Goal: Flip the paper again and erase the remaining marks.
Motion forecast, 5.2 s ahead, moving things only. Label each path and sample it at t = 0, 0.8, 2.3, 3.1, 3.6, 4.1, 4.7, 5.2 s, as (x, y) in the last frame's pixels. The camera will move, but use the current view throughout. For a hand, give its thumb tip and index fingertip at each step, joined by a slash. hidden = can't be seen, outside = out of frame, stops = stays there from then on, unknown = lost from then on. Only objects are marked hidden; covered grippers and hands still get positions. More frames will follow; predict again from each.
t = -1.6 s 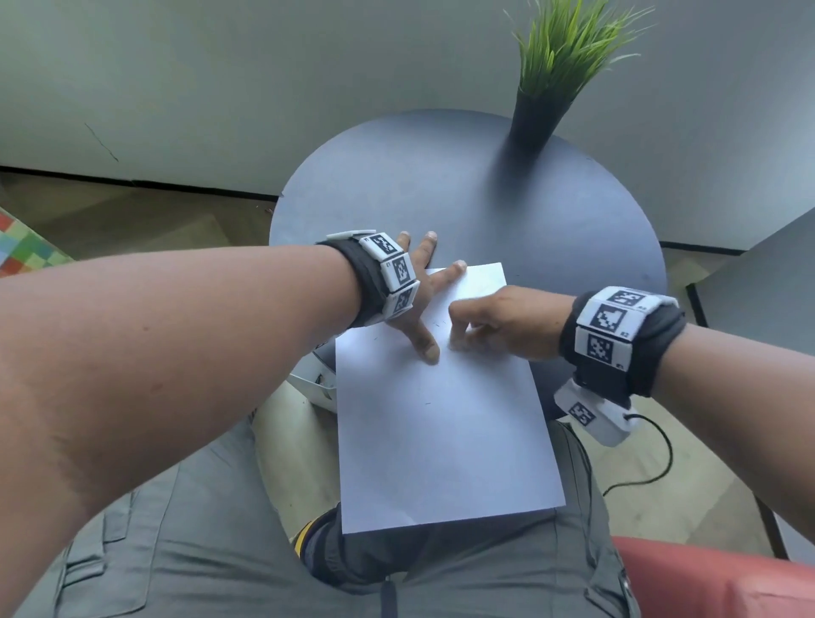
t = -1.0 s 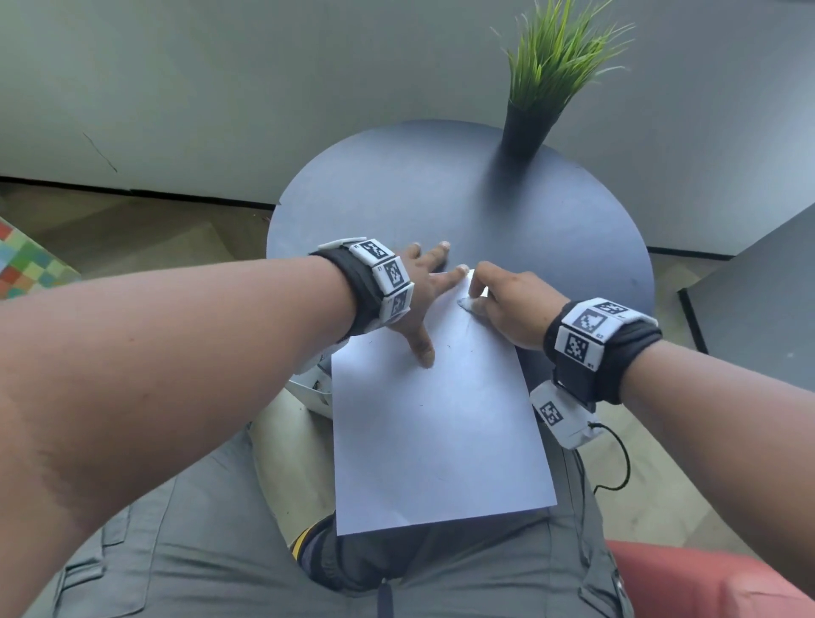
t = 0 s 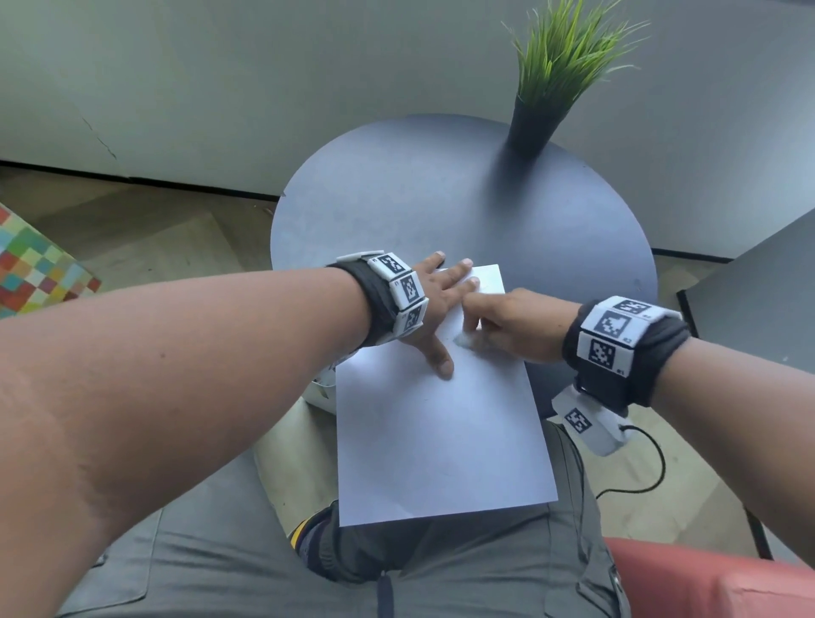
white sheet of paper: (436, 391) (435, 392) (435, 391) (436, 390) (436, 391) (445, 380) (446, 342) (446, 340)
small white eraser: (463, 340) (457, 330) (476, 295) (472, 287) (448, 348) (477, 310) (459, 332) (470, 312)
left hand: (451, 373)/(473, 274) (454, 377)/(455, 265) (451, 375)/(454, 265) (453, 374)/(455, 264) (453, 377)/(453, 265) (459, 361)/(456, 258) (451, 383)/(455, 273) (452, 384)/(454, 271)
right hand: (462, 333)/(474, 327) (467, 335)/(476, 331) (482, 298)/(492, 295) (476, 286)/(491, 285) (469, 357)/(475, 348) (481, 308)/(499, 306) (463, 334)/(481, 331) (467, 378)/(473, 371)

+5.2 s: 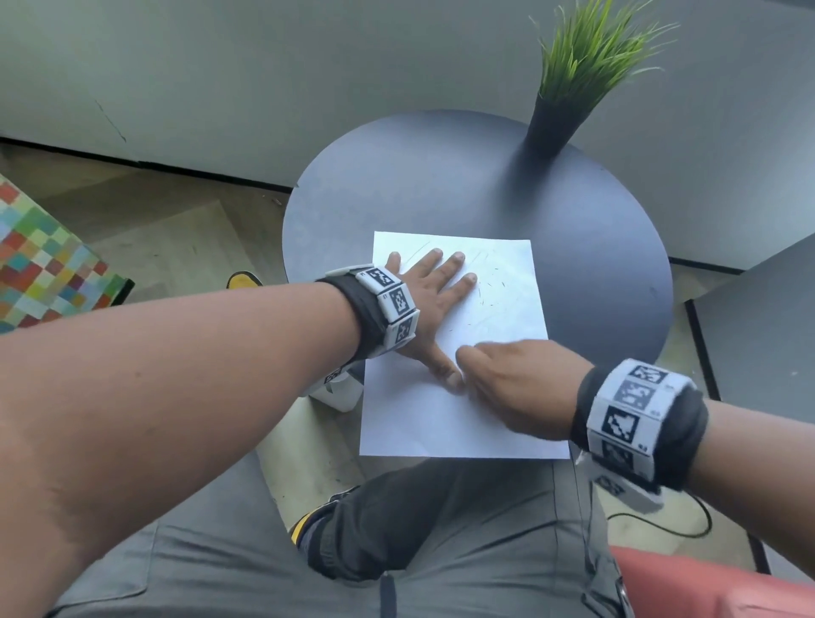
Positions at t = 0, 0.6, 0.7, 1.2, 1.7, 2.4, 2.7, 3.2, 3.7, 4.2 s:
white sheet of paper: (458, 340) (460, 339) (466, 339) (476, 376) (472, 381) stops
small white eraser: (485, 312) (497, 289) (500, 288) (470, 314) (456, 311) (437, 307) (434, 301) (443, 300) (452, 298) hidden
left hand: (464, 385)/(468, 270) (464, 378)/(467, 270) (462, 348)/(451, 257) (468, 381)/(440, 283) (471, 392)/(435, 286) stops
right hand: (479, 380)/(486, 374) (501, 287)/(521, 292) (503, 286)/(524, 293) (471, 312)/(491, 316) (461, 330)/(457, 316) (448, 313)/(461, 312) (447, 306)/(462, 305) (450, 306)/(456, 300) (463, 294)/(481, 296) (440, 344)/(427, 322)

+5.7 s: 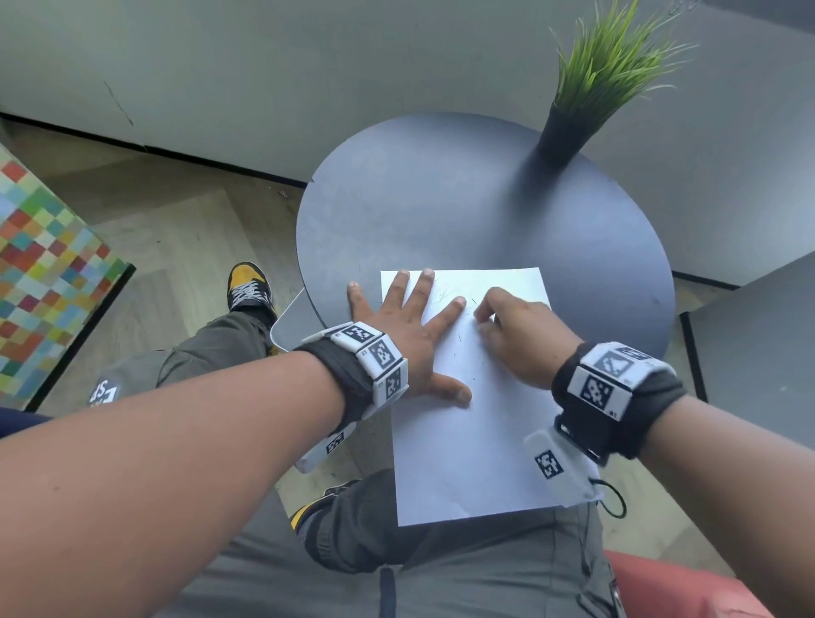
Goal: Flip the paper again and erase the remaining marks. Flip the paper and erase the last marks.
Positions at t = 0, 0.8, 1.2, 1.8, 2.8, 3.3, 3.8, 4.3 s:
white sheet of paper: (478, 384) (448, 365) (445, 373) (471, 301) (449, 248) (478, 336) (497, 340) (527, 335)
small white eraser: (484, 320) (582, 313) (603, 342) (603, 342) (603, 342) (627, 326) (649, 311) (519, 280)
left hand: (478, 394)/(461, 293) (421, 348)/(402, 281) (385, 341)/(372, 296) (410, 239)/(401, 241) (366, 275)/(359, 279) (407, 301)/(385, 316) (424, 389)/(423, 333) (415, 332)/(422, 259)
right hand: (486, 320)/(482, 318) (576, 307)/(580, 304) (518, 350)/(521, 328) (569, 287)/(578, 267) (592, 295)/(589, 281) (587, 327)/(583, 325) (636, 318)/(659, 320) (513, 271)/(529, 274)

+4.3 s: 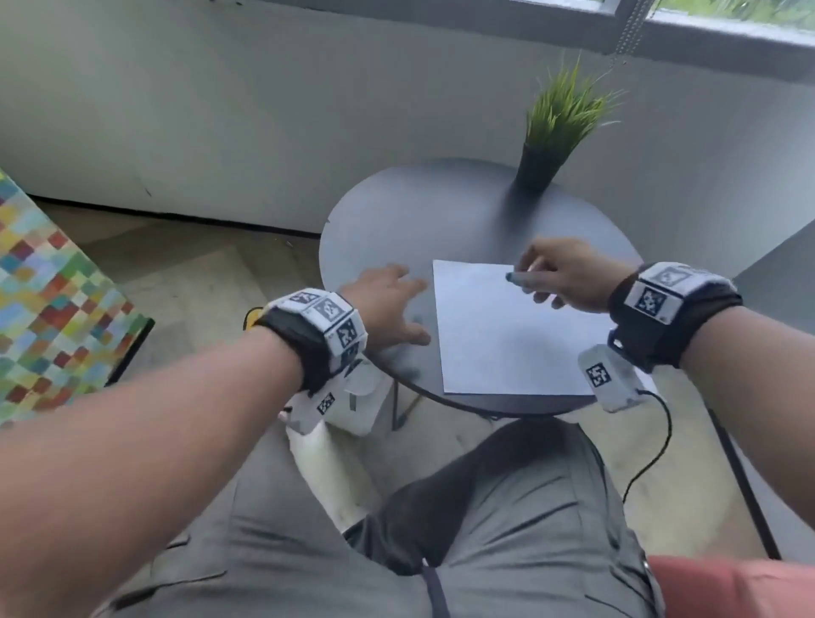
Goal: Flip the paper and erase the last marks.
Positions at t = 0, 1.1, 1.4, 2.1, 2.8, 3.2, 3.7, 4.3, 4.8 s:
white sheet of paper: (528, 330) (520, 341) (521, 342) (521, 342) (520, 344) (522, 344) (521, 345) (518, 349) (518, 354)
small white eraser: (516, 278) hidden hidden hidden hidden hidden hidden (466, 314) (461, 312)
left hand: (432, 337)/(430, 277) (436, 367)/(460, 282) (436, 365)/(460, 280) (435, 367)/(461, 281) (434, 369)/(458, 281) (436, 368)/(459, 280) (435, 369)/(458, 282) (428, 358)/(466, 286) (440, 367)/(468, 291)
right hand: (510, 277)/(523, 279) (453, 336)/(444, 332) (453, 343)/(444, 341) (462, 320)/(457, 322) (457, 355)/(452, 350) (467, 332)/(463, 330) (454, 357)/(452, 356) (471, 324)/(474, 319) (476, 316)/(473, 312)

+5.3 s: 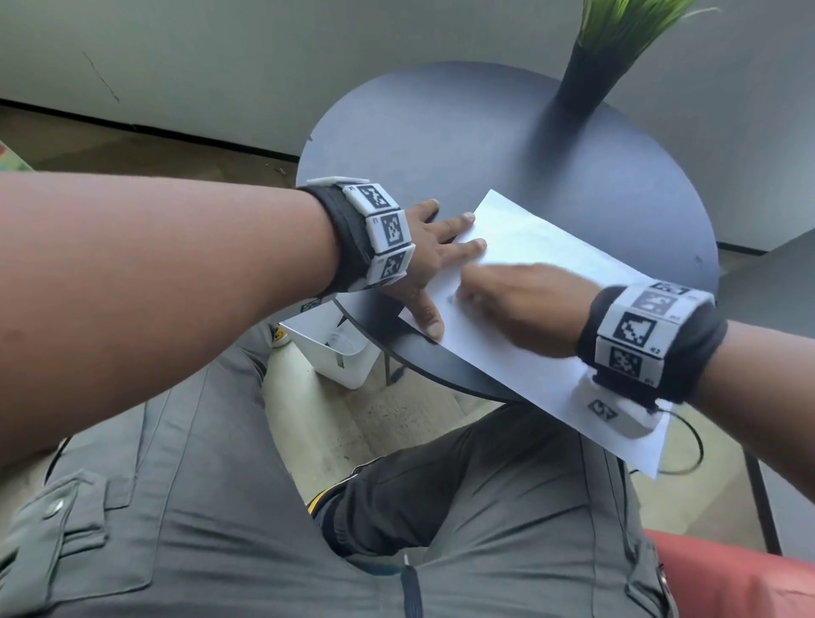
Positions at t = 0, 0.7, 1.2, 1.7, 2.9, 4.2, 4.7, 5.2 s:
white sheet of paper: (540, 325) (540, 327) (540, 326) (539, 327) (538, 337) (530, 352) stops
small white eraser: hidden hidden hidden (452, 340) (501, 258) (487, 278) (458, 340) (478, 275)
left hand: (441, 337)/(481, 237) (442, 340)/(480, 237) (443, 340)/(481, 237) (440, 340)/(481, 237) (458, 329)/(482, 223) (445, 330)/(487, 226) stops
right hand: (474, 301)/(474, 297) (473, 297)/(485, 293) (491, 283)/(491, 281) (470, 340)/(467, 341) (500, 260)/(508, 248) (496, 282)/(494, 280) (474, 343)/(467, 345) (493, 278)/(488, 278)

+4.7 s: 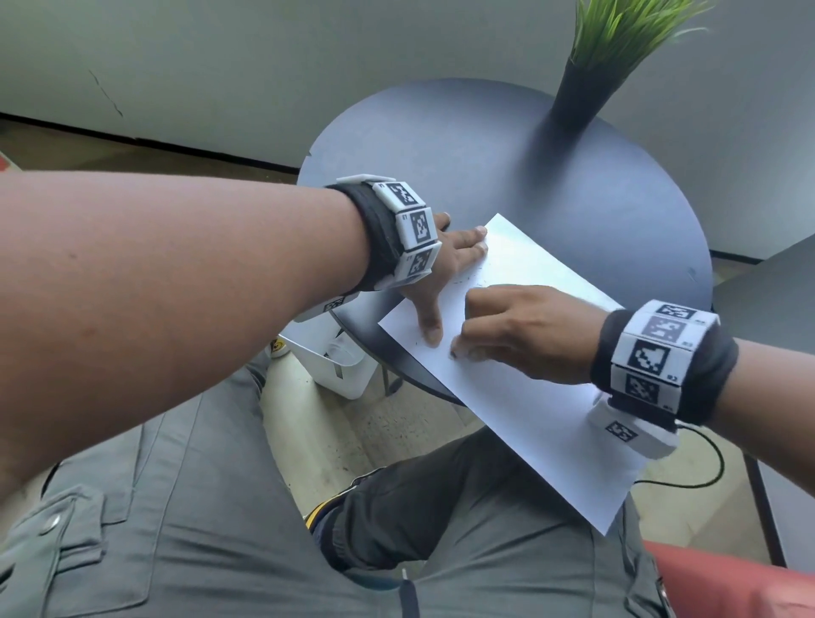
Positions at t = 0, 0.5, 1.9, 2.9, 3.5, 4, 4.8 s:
small white eraser: (455, 352) (474, 287) hidden hidden (483, 285) (465, 313) (467, 341)
left hand: (439, 345)/(481, 239) (438, 343)/(483, 240) (452, 358)/(481, 237) stops
right hand: (470, 355)/(463, 356) (488, 290)/(484, 289) (476, 337)/(486, 335) (479, 313)/(484, 311) (483, 283)/(497, 283) (473, 307)/(481, 302) (473, 329)/(482, 328)

